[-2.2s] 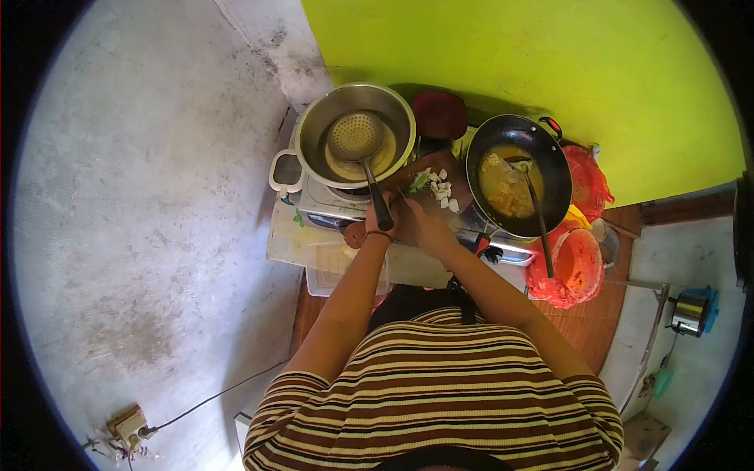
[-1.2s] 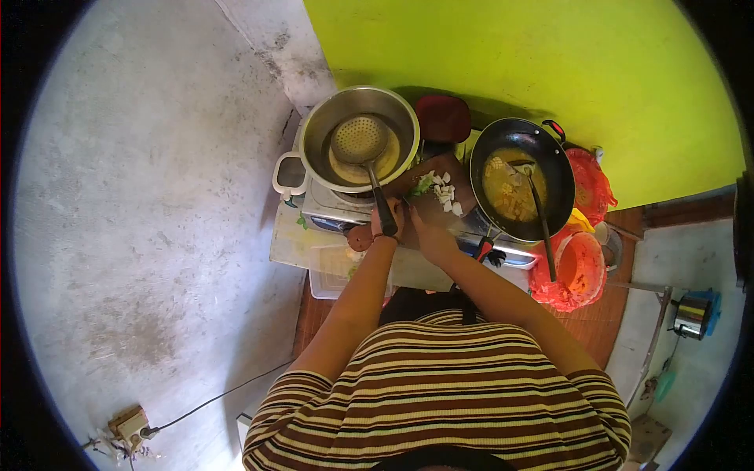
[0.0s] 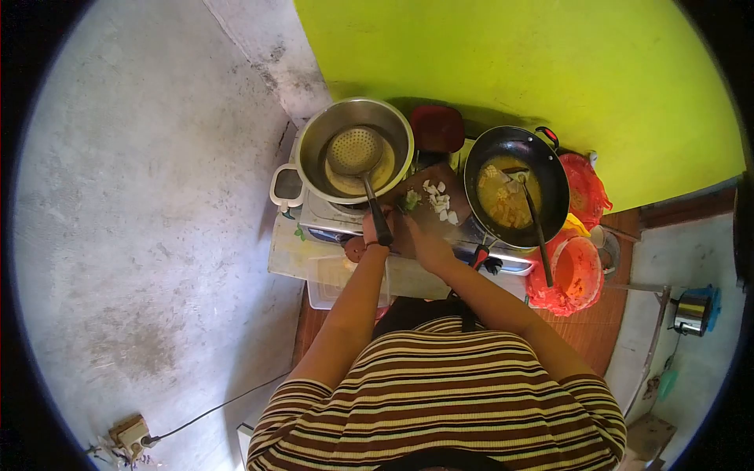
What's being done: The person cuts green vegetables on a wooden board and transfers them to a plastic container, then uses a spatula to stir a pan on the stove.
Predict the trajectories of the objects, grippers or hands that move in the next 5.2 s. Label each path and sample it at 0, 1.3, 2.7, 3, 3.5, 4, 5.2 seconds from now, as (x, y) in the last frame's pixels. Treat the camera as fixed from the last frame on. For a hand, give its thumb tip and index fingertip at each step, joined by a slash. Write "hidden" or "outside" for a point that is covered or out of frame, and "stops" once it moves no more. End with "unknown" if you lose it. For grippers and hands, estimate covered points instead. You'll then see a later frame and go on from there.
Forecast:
kitchen knife with wooden handle: (403, 214) (401, 215) (397, 221) (400, 214) (368, 269) (366, 275) (358, 259)
left hand: (389, 213)/(389, 208) (388, 217)/(388, 214) (386, 216)/(385, 216) (387, 215)/(385, 211) (357, 279)/(354, 276) (349, 292)/(345, 287) (362, 292)/(364, 277)
right hand: (422, 246)/(410, 217) (415, 247)/(407, 218) (413, 246)/(404, 219) (413, 247)/(407, 214) (400, 290)/(373, 266) (395, 296)/(367, 272) (359, 283)/(361, 275)

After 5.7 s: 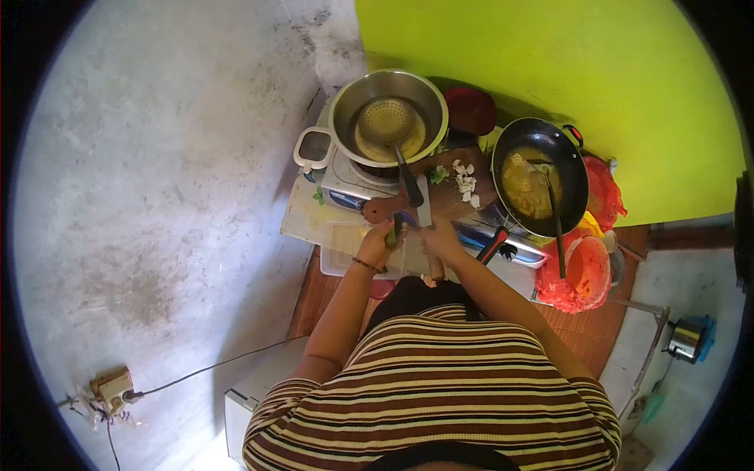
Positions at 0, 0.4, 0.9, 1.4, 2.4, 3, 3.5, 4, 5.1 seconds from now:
kitchen knife with wooden handle: (424, 212) (431, 199) (436, 180) (430, 185) (429, 186) (436, 185) (431, 188) (427, 182) (431, 188)
dark green vegetable leaves: (391, 235) (403, 217) (417, 197) (428, 179) stops
left hand: (389, 221)/(399, 219) (415, 198)/(410, 202) (419, 189)/(419, 181) (418, 186)/(418, 180) (416, 181)/(415, 178) (414, 188)/(416, 182) (418, 185)/(419, 181) (416, 186)/(416, 182) (419, 191)/(419, 188)
right hand: (419, 229)/(419, 223) (446, 230)/(440, 201) (446, 216)/(441, 182) (440, 213)/(437, 184) (439, 216)/(434, 185) (445, 217)/(443, 185) (441, 216)/(436, 187) (438, 211)/(431, 181) (442, 220)/(438, 187)

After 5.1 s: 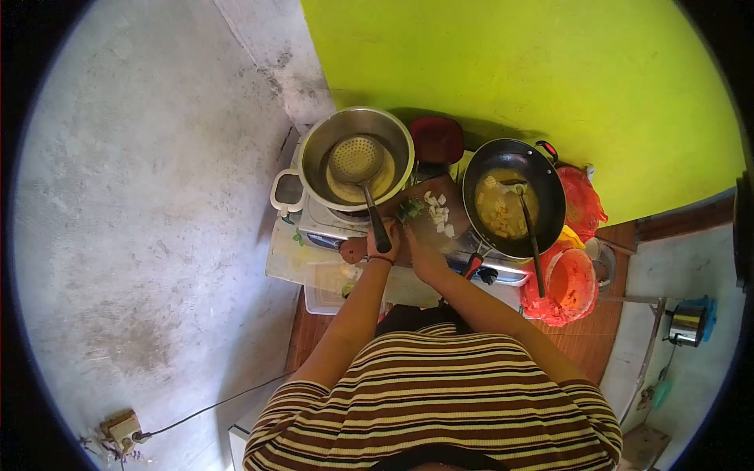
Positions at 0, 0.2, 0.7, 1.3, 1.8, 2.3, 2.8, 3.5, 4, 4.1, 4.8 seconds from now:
kitchen knife with wooden handle: (403, 224) (402, 222) (396, 217) (405, 225) (401, 229) (398, 225) (399, 224) (426, 224) (429, 233) (433, 236) (478, 259)
left hand: (393, 227)/(393, 223) (393, 225)/(394, 222) (392, 226)/(391, 223) (392, 226)/(392, 226) (387, 227)/(388, 225) (386, 224)/(385, 223) (384, 224)/(385, 222) (398, 222)/(395, 217) (411, 251)/(415, 249) (419, 258)/(431, 261) (480, 301)/(470, 297)
right hand: (417, 254)/(410, 222) (416, 252)/(409, 221) (408, 243)/(400, 213) (421, 254)/(413, 225) (419, 258)/(408, 230) (411, 255)/(404, 227) (412, 257)/(406, 225) (421, 256)/(432, 220) (427, 257)/(432, 238) (430, 257)/(435, 239) (495, 282)/(496, 282)

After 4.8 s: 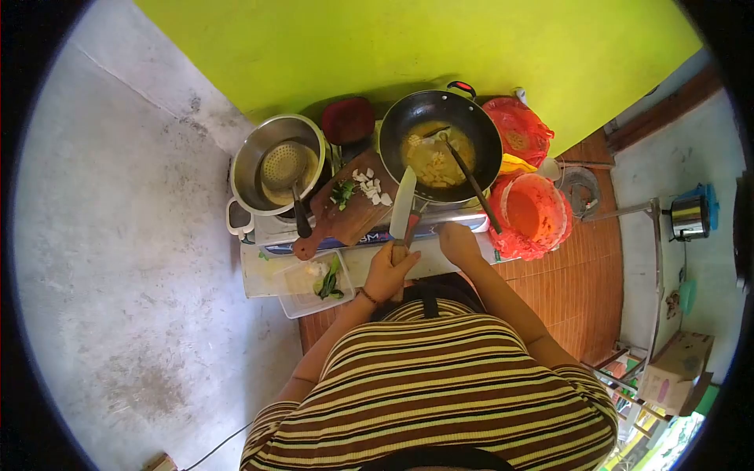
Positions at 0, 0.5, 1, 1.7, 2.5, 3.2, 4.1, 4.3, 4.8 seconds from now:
kitchen knife with wooden handle: (402, 214) (403, 214) (401, 217) (405, 215) (406, 218) (428, 189) (350, 214) (297, 251) (256, 298)
left hand: (418, 255)/(409, 254) (428, 248)/(419, 250) (430, 247)/(421, 251) (434, 244)/(424, 247) (435, 247)/(425, 251) (440, 225)/(447, 229) (369, 250)/(393, 259) (318, 283)/(342, 287) (277, 325)/(297, 324)
right hand: (443, 233)/(446, 233) (446, 238)/(447, 239) (448, 238)/(449, 239) (448, 238)/(450, 240) (447, 238)/(449, 240) (434, 238)/(431, 257) (344, 307)/(347, 328) (325, 329)/(331, 347) (309, 333)/(315, 346)

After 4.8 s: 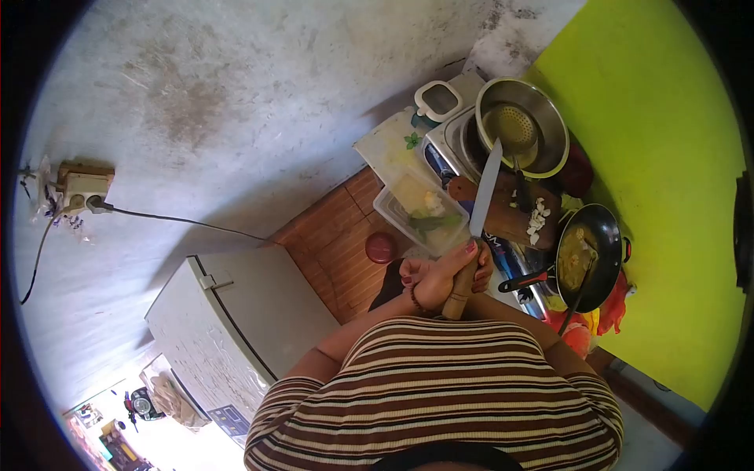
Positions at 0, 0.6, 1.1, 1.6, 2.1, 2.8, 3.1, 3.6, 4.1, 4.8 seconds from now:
kitchen knife with wooden handle: (481, 207) (506, 207) (483, 190) (456, 202) (486, 233) (483, 217) (488, 221) (479, 220) (461, 197) (483, 192)
leafy green vegetable piece: (424, 225) (424, 225) (424, 225) (420, 223) (415, 221) (423, 225) (424, 228) (433, 219) (436, 221) (447, 217)
long green vegetable stalk: (444, 221) (444, 221) hidden hidden hidden (430, 194) (417, 197) stops
left hand: (471, 246)/(480, 264) (495, 238)/(497, 253) (475, 220)/(482, 233) (430, 209)/(442, 207) (444, 225)/(445, 215) (421, 206)/(428, 199) (419, 214)/(425, 209) (427, 213)/(433, 212) (441, 206)/(448, 205) (449, 208)/(454, 212)
right hand: (417, 254)/(406, 267) (501, 231)/(493, 232) (491, 230)/(490, 231) (462, 241)/(463, 226) (491, 265)/(492, 253) (485, 261)/(486, 255) (485, 264)/(486, 258) (478, 253)/(480, 246) (457, 218)/(463, 208) (460, 213)/(467, 210)

